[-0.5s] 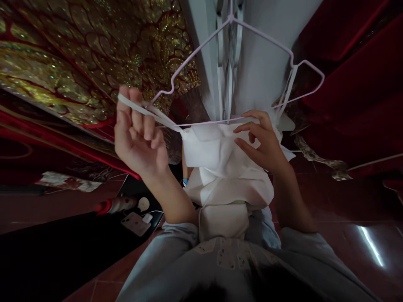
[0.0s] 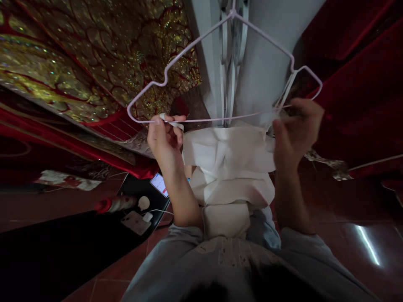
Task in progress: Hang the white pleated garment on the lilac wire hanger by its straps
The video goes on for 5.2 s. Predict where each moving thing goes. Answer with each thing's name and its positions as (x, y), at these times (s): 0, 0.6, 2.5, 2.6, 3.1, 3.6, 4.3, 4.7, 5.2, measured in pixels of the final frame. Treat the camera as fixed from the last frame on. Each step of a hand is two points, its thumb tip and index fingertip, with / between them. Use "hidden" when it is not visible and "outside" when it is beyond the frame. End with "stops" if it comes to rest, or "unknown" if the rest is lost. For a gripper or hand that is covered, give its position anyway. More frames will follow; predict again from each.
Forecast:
lilac wire hanger: (229, 70) (229, 71) (238, 73) (237, 74) (235, 74) (235, 74) (233, 73) (230, 72) (234, 75)
left hand: (155, 107)/(170, 124) (157, 114)/(172, 125) (183, 104)/(162, 100) (177, 106)/(153, 105) (178, 113)/(180, 115) unknown

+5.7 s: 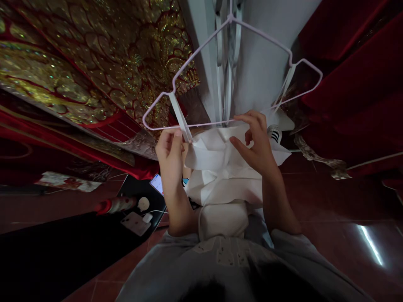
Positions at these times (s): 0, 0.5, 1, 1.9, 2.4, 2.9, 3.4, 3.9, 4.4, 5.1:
lilac wire hanger: (231, 74) (231, 75) (226, 76) (226, 75) (224, 74) (228, 74) (240, 78) (235, 79) (233, 75) (215, 82)
white pleated garment with straps: (227, 171) (228, 170) (223, 173) (227, 167) (229, 173) (232, 176) (230, 174) (231, 174) (236, 172) (228, 170)
left hand: (179, 127)/(185, 134) (112, 106)/(127, 97) (155, 119)/(166, 126) (155, 120)/(167, 128) (146, 118)/(159, 126) (140, 119)/(156, 129) (153, 134)/(143, 123) (168, 96)/(171, 106) (163, 118)/(165, 119) (157, 116)/(151, 116)
right hand: (232, 139)/(232, 120) (231, 139)/(232, 121) (254, 130)/(266, 108) (310, 87)/(355, 41) (392, 111)/(384, 116) unknown

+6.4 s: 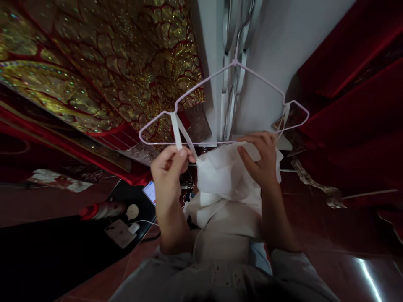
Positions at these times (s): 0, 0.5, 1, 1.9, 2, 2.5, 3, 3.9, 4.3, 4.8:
lilac wire hanger: (232, 106) (225, 104) (221, 105) (222, 104) (221, 105) (232, 109) (233, 109) (228, 109) (223, 104) (220, 107)
white pleated garment with straps: (229, 193) (225, 192) (230, 191) (237, 196) (238, 198) (236, 203) (223, 200) (222, 197) (221, 190) (229, 192)
left hand: (188, 146)/(188, 152) (157, 138)/(153, 132) (162, 139)/(170, 145) (163, 139)/(170, 145) (164, 138)/(171, 145) (162, 146)/(163, 140) (137, 152)/(126, 157) (150, 107)/(154, 115) (148, 129)/(157, 133) (150, 133)/(158, 140)
right hand: (239, 146)/(236, 142) (235, 153)/(232, 147) (269, 141)/(270, 140) (265, 156)/(276, 136) (250, 159)/(255, 139) (259, 155)/(269, 131) (258, 156)/(278, 127) (249, 158)/(260, 136) (242, 159)/(252, 139) (295, 131)/(307, 121)

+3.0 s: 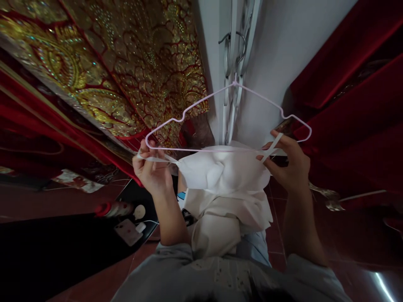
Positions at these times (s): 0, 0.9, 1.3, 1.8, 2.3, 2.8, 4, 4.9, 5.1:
lilac wire hanger: (233, 119) (229, 119) (225, 115) (222, 117) (234, 117) (235, 112) (227, 113) (233, 113) (239, 113)
white pleated garment with straps: (225, 193) (224, 191) (223, 186) (231, 189) (232, 186) (221, 185) (224, 182) (229, 183) (227, 185)
left hand: (155, 153)/(147, 157) (169, 118)/(172, 124) (167, 134)/(171, 137) (169, 137)/(172, 144) (178, 140)/(181, 146) (203, 150)/(204, 148) (183, 140)/(189, 143) (192, 142)/(196, 143) (175, 146)/(173, 143)
right hand: (254, 157)/(269, 133) (247, 159)/(255, 140) (242, 160)/(249, 143) (284, 136)/(293, 129) (255, 152)/(255, 144) (230, 152)/(229, 140) (251, 142)/(253, 138) (240, 156)/(243, 140) (241, 156)/(246, 140)

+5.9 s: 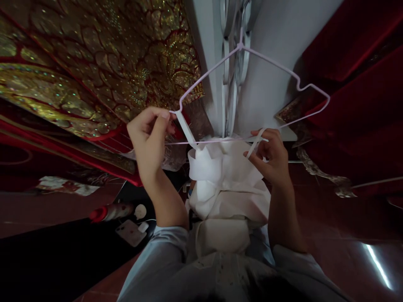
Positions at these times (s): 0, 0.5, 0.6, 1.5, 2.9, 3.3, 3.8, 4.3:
left hand: (163, 110)/(170, 121) (174, 138)/(184, 141) (173, 137)/(183, 142) (170, 135)/(180, 143) (173, 143)/(182, 142) (176, 138)/(185, 145) (180, 132)/(190, 142) (180, 133)/(190, 141)
right hand: (242, 154)/(249, 136) (256, 149)/(266, 132) (286, 137)/(300, 125) (289, 117)/(307, 97) (235, 160)/(232, 141) (278, 132)/(281, 119) (285, 101)/(283, 79) (257, 143)/(259, 122)

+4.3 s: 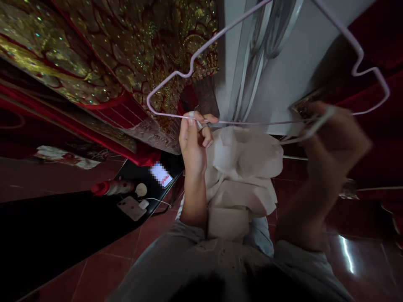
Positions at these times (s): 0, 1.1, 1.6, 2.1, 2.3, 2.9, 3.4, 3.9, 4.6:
lilac wire hanger: (276, 64) (267, 67) (273, 67) (271, 64) (259, 66) (267, 69) (266, 65) (267, 63) (271, 66)
left hand: (192, 111)/(202, 122) (162, 93)/(168, 95) (184, 108)/(193, 118) (185, 107)/(193, 118) (183, 107)/(192, 117) (115, 96)/(127, 81) (185, 111)/(193, 120) stops
right hand: (279, 132)/(285, 107) (247, 143)/(260, 125) (348, 122)/(377, 111) unknown

